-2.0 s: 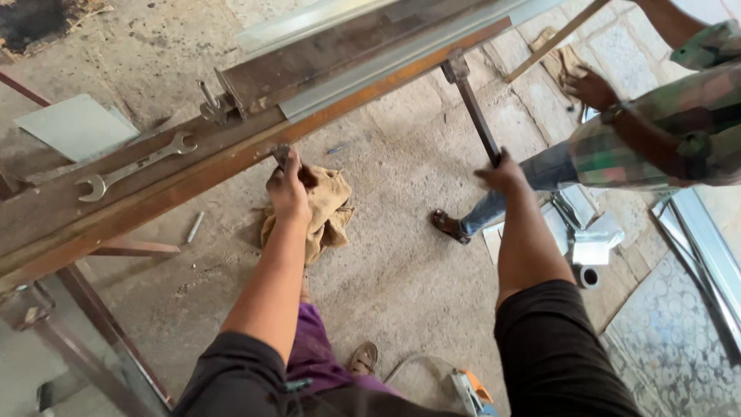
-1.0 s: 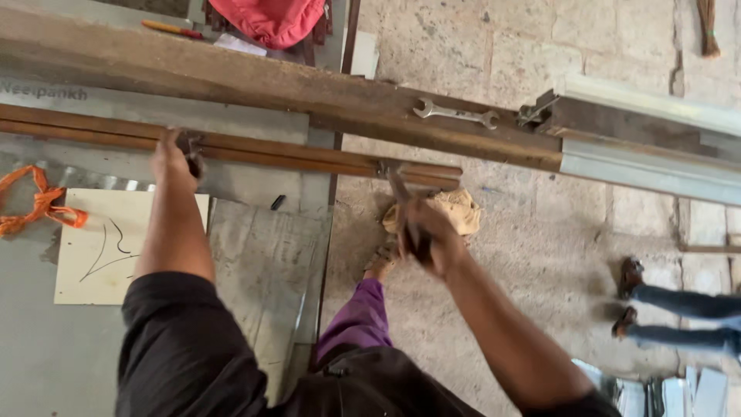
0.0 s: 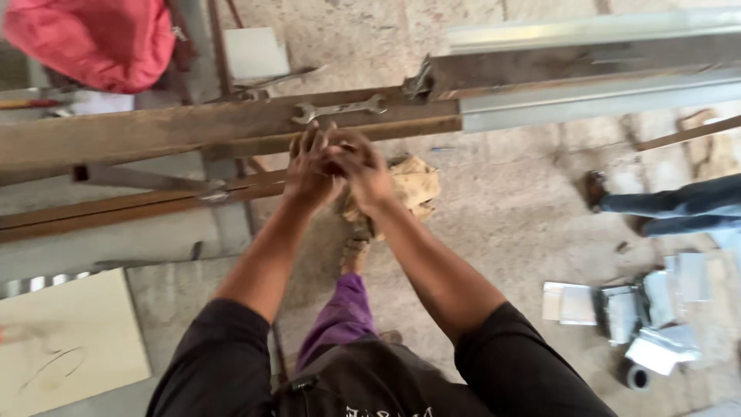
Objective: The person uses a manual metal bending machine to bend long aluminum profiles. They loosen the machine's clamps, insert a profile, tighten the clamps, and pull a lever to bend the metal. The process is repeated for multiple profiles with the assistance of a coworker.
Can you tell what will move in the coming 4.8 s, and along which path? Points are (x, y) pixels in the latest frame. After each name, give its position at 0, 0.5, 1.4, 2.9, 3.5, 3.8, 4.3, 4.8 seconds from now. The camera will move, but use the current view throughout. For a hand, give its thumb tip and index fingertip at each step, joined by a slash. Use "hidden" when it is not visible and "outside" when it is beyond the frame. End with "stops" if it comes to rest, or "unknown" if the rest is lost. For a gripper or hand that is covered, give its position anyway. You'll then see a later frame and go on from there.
silver open-ended wrench: (339, 110) (343, 130) (391, 72) (357, 113) (425, 117) (424, 99) (355, 100) (424, 25)
metal clamp bolt with nut: (415, 85) (415, 85) (413, 103) (395, 109) (405, 91) (384, 95) (392, 90) (408, 71)
left hand: (345, 164)/(333, 131) (362, 131)/(365, 125) (379, 43)/(374, 25) (308, 92)/(316, 100) (459, 185)/(451, 136) (457, 127)/(449, 100) (307, 144)/(305, 143) (271, 134)/(271, 140)
right hand: (330, 155)/(326, 137) (457, 191)/(452, 186) (467, 199)/(463, 195) (487, 199)/(482, 194) (439, 132)/(436, 127) (460, 87)/(463, 74) (323, 102)/(318, 99) outside

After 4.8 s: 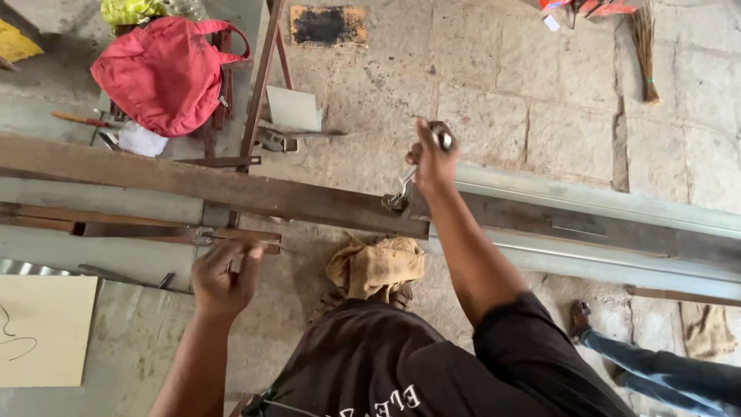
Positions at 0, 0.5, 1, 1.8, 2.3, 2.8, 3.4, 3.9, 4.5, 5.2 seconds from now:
silver open-ended wrench: (417, 169) (456, 264) (470, 275) (346, 223) (320, 211) (308, 204) stops
left hand: (247, 247)/(248, 249) (391, 221)/(398, 202) (401, 217)/(398, 198) (332, 234)/(333, 224) (323, 214)/(324, 200) (356, 235)/(359, 194) (352, 226)/(360, 192) (352, 227)/(359, 194) (353, 229)/(360, 192) (394, 199)/(388, 179)
right hand: (425, 126)/(428, 135) (474, 232)/(479, 244) (491, 246)/(495, 259) (389, 202)/(413, 178) (390, 215)/(413, 181) (388, 215)/(409, 174) (385, 214)/(408, 175) (393, 213)/(409, 175) (400, 212)/(412, 172) (415, 197)/(414, 181)

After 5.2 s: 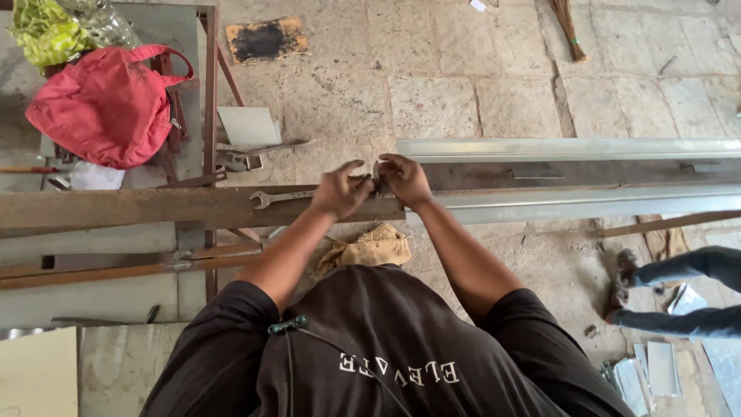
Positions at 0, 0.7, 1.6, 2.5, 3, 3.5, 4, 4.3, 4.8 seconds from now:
long bent sheet-metal profile: (585, 204) (585, 204) (585, 204) (553, 218) (552, 247) (526, 340) (550, 321) (695, 340) outside
metal clamp bolt with nut: (373, 184) (403, 202) (403, 202) hidden hidden hidden hidden hidden hidden
left hand: (363, 181)/(353, 163) (361, 177)/(354, 170) (452, 300)/(444, 307) (464, 231)/(460, 229) (490, 269)/(479, 266) (442, 341)/(446, 347) (500, 269)/(490, 272) (725, 313)/(716, 314) (588, 394)/(578, 379)
right hand: (386, 176)/(382, 161) (411, 183)/(401, 173) (539, 298)/(527, 306) (619, 221)/(594, 225) (627, 240)/(617, 241) (598, 346)/(590, 353) (655, 397)/(641, 399) outside outside

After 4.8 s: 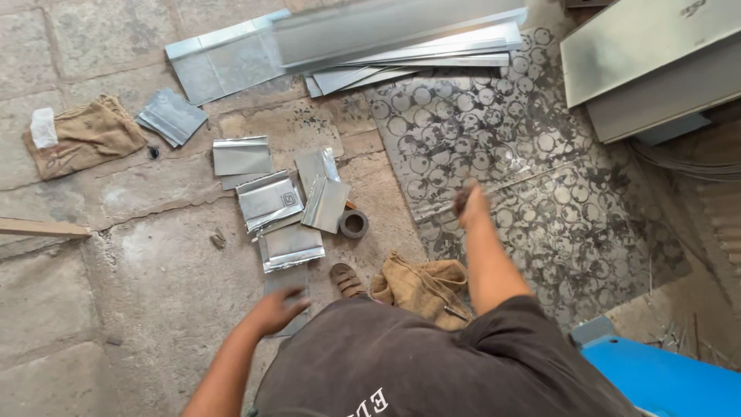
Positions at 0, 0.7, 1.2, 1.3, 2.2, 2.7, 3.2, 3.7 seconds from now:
left hand: (306, 302)/(297, 288) (245, 384)/(236, 386) outside outside outside outside outside outside
right hand: (474, 170)/(469, 184) (268, 190)/(269, 188) (109, 226)/(106, 223) (88, 215)/(85, 212) outside outside outside outside

